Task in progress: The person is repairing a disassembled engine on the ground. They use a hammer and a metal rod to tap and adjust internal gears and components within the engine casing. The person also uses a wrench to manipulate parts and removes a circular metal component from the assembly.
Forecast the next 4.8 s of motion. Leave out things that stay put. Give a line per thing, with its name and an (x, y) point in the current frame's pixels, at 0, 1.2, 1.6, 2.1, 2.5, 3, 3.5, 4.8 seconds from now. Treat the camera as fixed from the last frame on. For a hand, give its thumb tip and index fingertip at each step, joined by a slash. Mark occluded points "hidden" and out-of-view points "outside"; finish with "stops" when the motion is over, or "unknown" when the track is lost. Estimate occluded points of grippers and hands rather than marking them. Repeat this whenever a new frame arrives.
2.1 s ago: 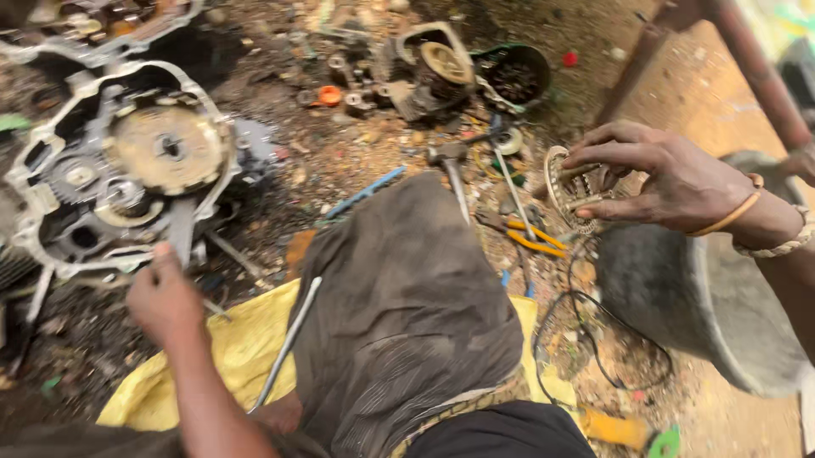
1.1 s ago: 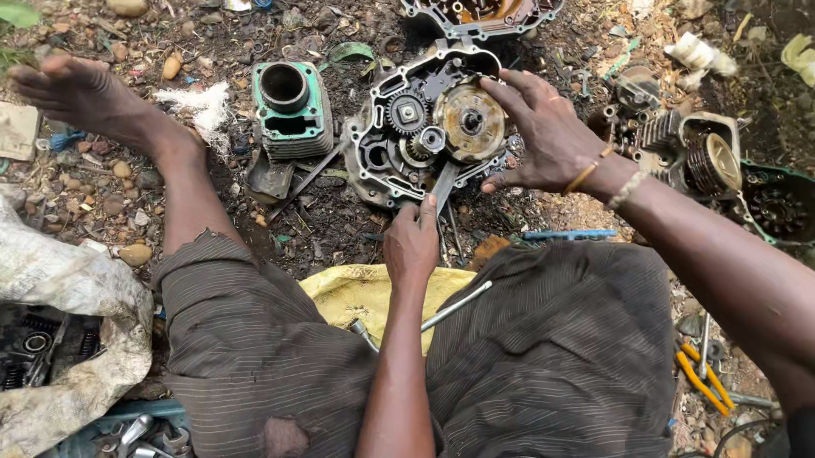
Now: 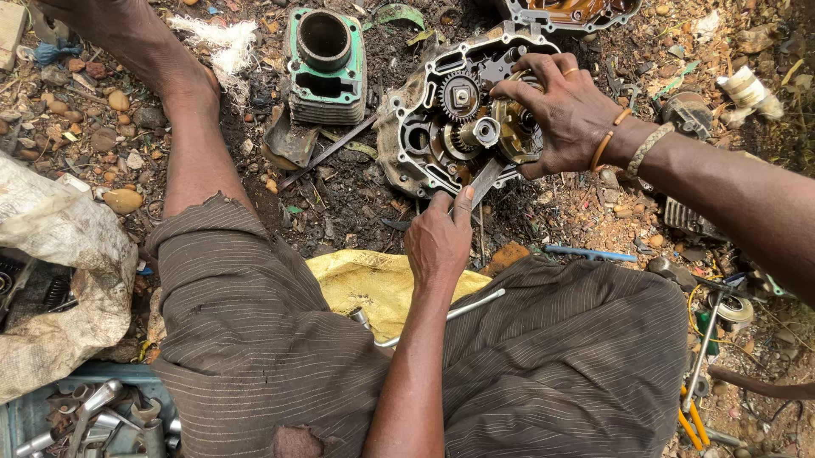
brass-colored clutch basket: (525, 120) (526, 119) (525, 118) (529, 119) (512, 121) (499, 127) (490, 131) (495, 133)
flat steel bar: (481, 184) (474, 180) (470, 180) (474, 189) (465, 192) (455, 198) stops
left hand: (466, 189)/(455, 214) (462, 195)/(453, 221) (453, 185)/(449, 218) (448, 193)/(436, 209) (436, 192)/(424, 206) (493, 93)/(454, 104) (454, 102)/(449, 119) (463, 106)/(463, 110)
right hand: (522, 175)/(495, 88) (527, 174)/(503, 88) (511, 172)/(496, 84) (515, 150)/(551, 42) (562, 99)/(559, 93) (528, 137)/(519, 140) (523, 149)/(517, 145) (525, 153)/(520, 148)

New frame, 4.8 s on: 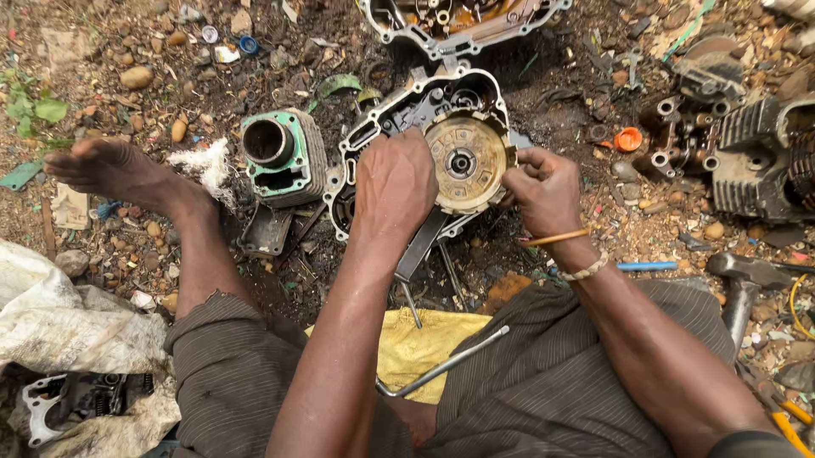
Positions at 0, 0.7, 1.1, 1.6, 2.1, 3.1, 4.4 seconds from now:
left hand: (410, 152)/(413, 155) (406, 148)/(410, 162) (407, 159)/(413, 162) (411, 161)/(415, 165) (406, 158)/(410, 157) (416, 154)/(403, 154) (446, 119)/(409, 131)
right hand: (506, 171)/(501, 165) (486, 146)/(491, 145) (490, 140)/(499, 142) (488, 128)/(497, 125) (481, 137)/(489, 128) (482, 134)/(490, 125) (484, 127)/(489, 118)

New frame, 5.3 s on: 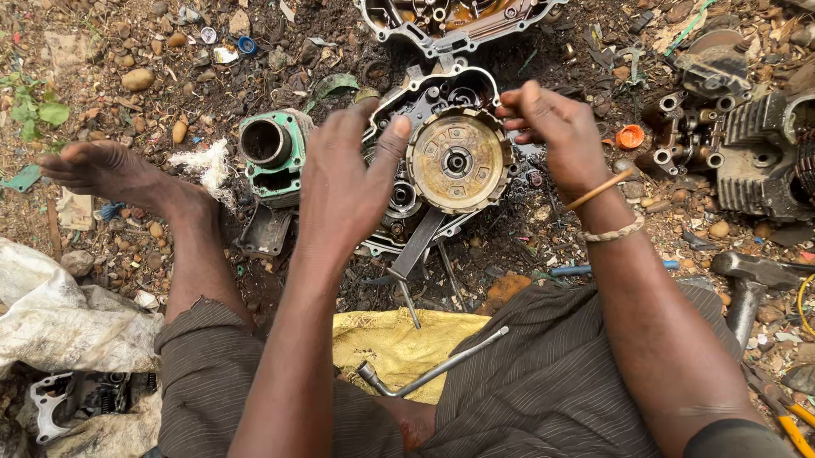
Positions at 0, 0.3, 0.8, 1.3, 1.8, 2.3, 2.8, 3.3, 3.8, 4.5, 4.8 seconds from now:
left hand: (406, 124)/(371, 106) (431, 141)/(408, 140) (418, 144)/(409, 154) (417, 144)/(405, 152) (417, 147)/(410, 131) (430, 143)/(401, 108) (294, 315)/(253, 222) (329, 417)/(335, 373) (433, 226)/(429, 213) (436, 206)/(419, 216) (437, 201)/(418, 216)
right hand: (537, 81)/(503, 99) (481, 121)/(488, 117) (483, 124)/(488, 119) (478, 132)/(482, 119) (475, 136)/(481, 120) (518, 172)/(525, 142) (700, 358)/(679, 275) outside/(733, 265) (552, 55)/(525, 84) (466, 120)/(474, 119) (474, 118)/(479, 117)

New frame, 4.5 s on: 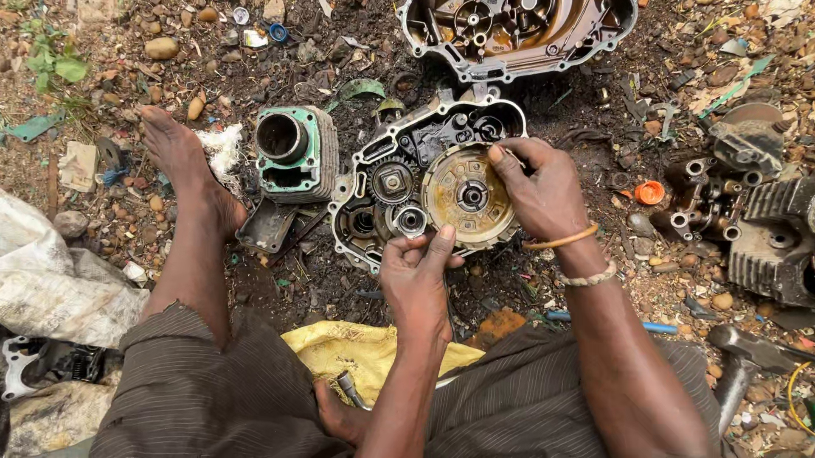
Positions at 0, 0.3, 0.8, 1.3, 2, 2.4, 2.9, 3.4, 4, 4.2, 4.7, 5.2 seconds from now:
flat steel bar: hidden hidden hidden hidden (432, 255) (431, 254) (429, 252) (415, 267) (415, 265) (416, 267) (414, 266) (426, 252)
left hand: (445, 232)/(426, 238) (447, 228)/(425, 239) (449, 234)/(428, 232) (449, 231)/(431, 228) (466, 236)/(431, 248) (461, 240)/(446, 234) (458, 233)/(451, 238) (459, 234)/(449, 238) (465, 243)/(457, 239) (467, 248)/(454, 237) (463, 238)/(448, 228) (456, 234)/(443, 243)

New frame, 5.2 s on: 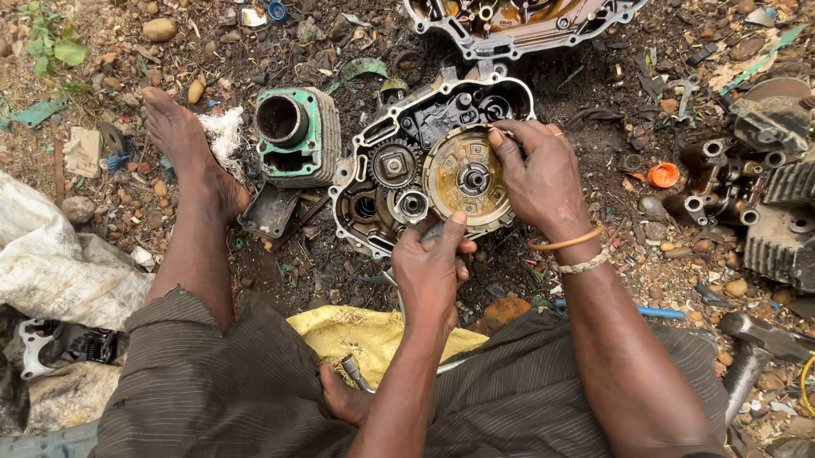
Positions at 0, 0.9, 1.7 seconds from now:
flat steel bar: (429, 235) (419, 254) (428, 237)
left hand: (461, 217)/(447, 227) (468, 233)/(450, 230) (451, 223)/(450, 217)
right hand: (492, 137)/(498, 130) (506, 139)/(511, 128) (573, 88)/(519, 112)

